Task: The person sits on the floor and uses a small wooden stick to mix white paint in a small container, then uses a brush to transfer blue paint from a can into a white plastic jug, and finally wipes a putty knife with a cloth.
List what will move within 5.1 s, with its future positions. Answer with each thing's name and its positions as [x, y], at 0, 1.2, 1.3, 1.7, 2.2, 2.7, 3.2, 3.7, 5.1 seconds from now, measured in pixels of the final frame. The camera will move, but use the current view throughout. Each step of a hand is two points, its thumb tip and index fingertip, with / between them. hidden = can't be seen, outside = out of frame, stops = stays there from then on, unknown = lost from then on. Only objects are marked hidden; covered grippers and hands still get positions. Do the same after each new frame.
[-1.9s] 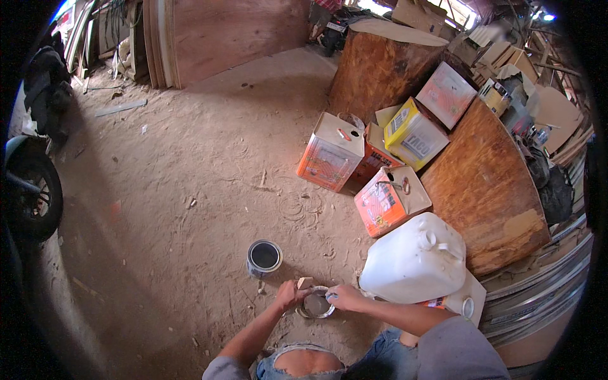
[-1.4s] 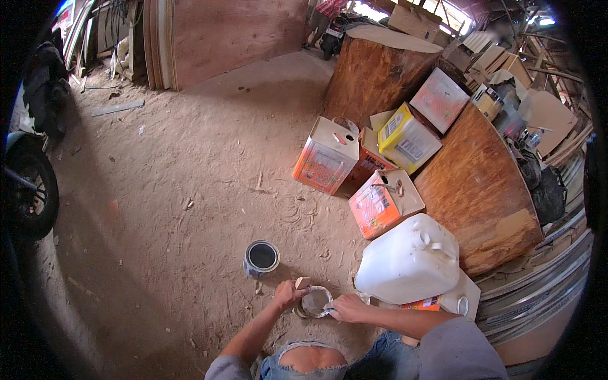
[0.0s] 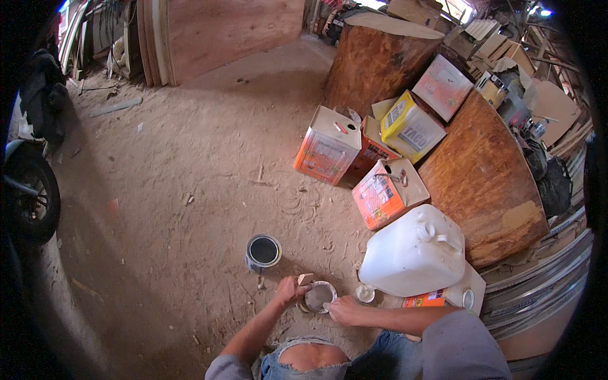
blue-handled stirring tool: [326, 306] [332, 305] [327, 296] [325, 301] [337, 295] [324, 305] [332, 291] [328, 299] [330, 302]
small flat wooden stick: [305, 279] [309, 279] [309, 278] [313, 276] [309, 275] [309, 281] [311, 276] [317, 278] [309, 278]
right hand: [334, 313]/[335, 311] [324, 300]/[326, 307] [324, 300]/[326, 303] [328, 306]/[326, 300] [339, 297]/[337, 293] [326, 308]/[333, 306] [331, 298]/[332, 295] [330, 307]/[328, 301] [332, 307]/[329, 302]

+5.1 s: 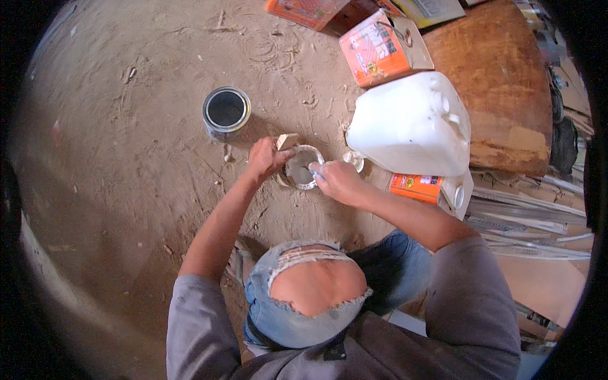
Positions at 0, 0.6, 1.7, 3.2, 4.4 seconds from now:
right hand: [318, 180]/[315, 173] [324, 181]/[319, 172] [315, 181]/[324, 184] [324, 168]/[322, 175] [324, 168]/[323, 167]

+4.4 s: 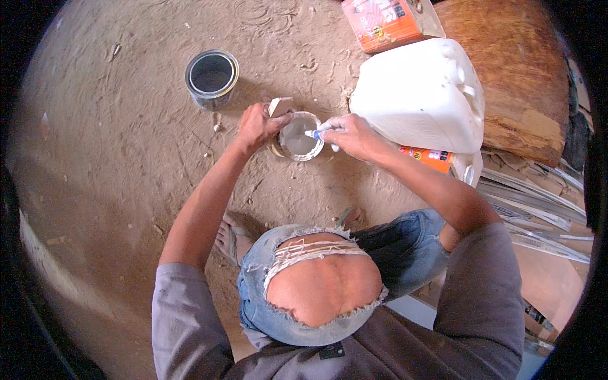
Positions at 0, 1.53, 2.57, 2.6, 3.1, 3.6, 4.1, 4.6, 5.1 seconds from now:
right hand: [323, 136]/[322, 135] [327, 142]/[324, 137] [330, 133]/[327, 127] [328, 134]/[327, 129] [323, 147]/[325, 143] [312, 140]/[311, 141] [316, 147]/[318, 140] [317, 141]/[318, 137] [317, 144]/[314, 136]

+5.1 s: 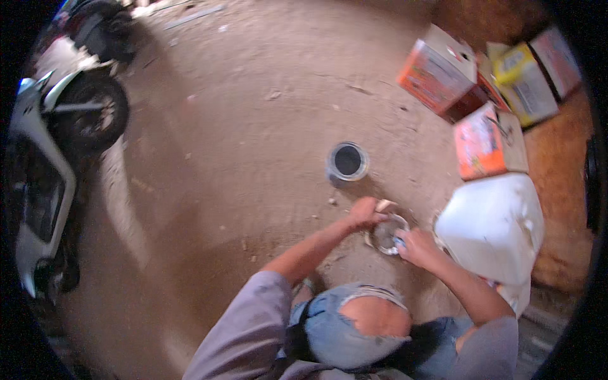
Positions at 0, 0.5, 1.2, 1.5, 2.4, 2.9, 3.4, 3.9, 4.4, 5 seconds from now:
right hand: [399, 245]/[399, 238] [402, 249]/[402, 244] [399, 249]/[400, 243] [402, 243]/[403, 240] [398, 246]/[399, 241] [395, 241]/[393, 233] [395, 251]/[398, 247] [402, 250]/[406, 249] [407, 244]/[412, 241] [404, 247]/[408, 244]

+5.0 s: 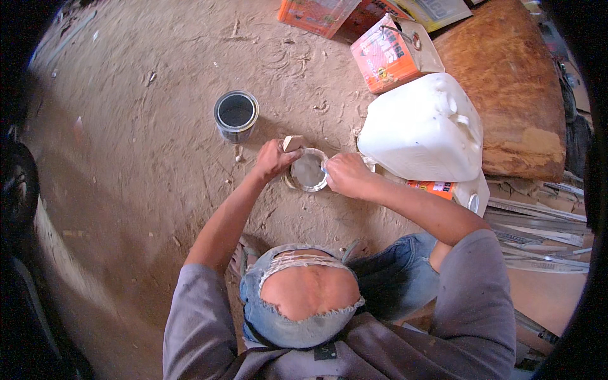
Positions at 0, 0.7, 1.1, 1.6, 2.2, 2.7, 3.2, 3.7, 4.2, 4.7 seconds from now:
blue-handled stirring tool: [325, 169] [328, 178] [325, 163] [322, 162] [326, 171] [320, 162] [320, 163] [321, 174] [323, 184] [314, 187]
small flat wooden stick: [293, 143] [293, 143] [293, 142] [292, 143] [293, 142] [292, 143] [293, 142] [292, 143] [287, 151] [271, 182]
left hand: [298, 155]/[294, 149] [298, 153]/[294, 148] [301, 152]/[296, 147] [300, 152]/[294, 148] [300, 153]/[296, 148] [300, 153]/[294, 148] [301, 152]/[297, 148] [300, 152]/[296, 147] [297, 158]/[292, 155] [283, 181]/[281, 175]
right hand: [331, 176]/[334, 172] [334, 183]/[334, 180] [329, 169]/[332, 165] [324, 168]/[330, 165] [330, 175]/[335, 172] [328, 169]/[331, 168] [322, 165]/[321, 164] [321, 177]/[325, 175] [326, 189]/[331, 187] [312, 189]/[311, 188]

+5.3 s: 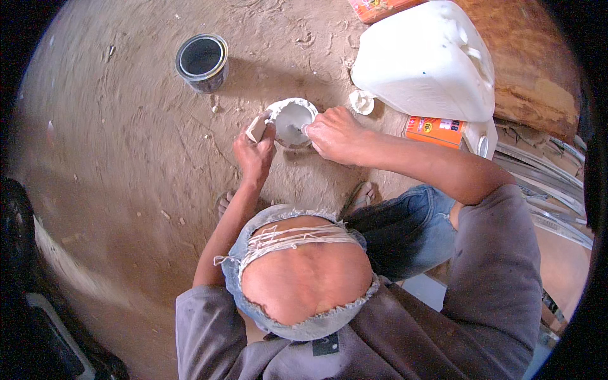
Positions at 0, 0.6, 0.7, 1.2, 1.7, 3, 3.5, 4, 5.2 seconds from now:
blue-handled stirring tool: [303, 130] [311, 123] [311, 121] [309, 116] [311, 130] [304, 126] [313, 115] [307, 116] [302, 113]
right hand: [318, 137]/[320, 135] [325, 128]/[328, 125] [324, 125]/[326, 123] [308, 121]/[311, 120] [321, 133]/[324, 129] [318, 135]/[314, 130] [315, 119]/[319, 118] [305, 121]/[305, 117] [307, 118]/[305, 113]

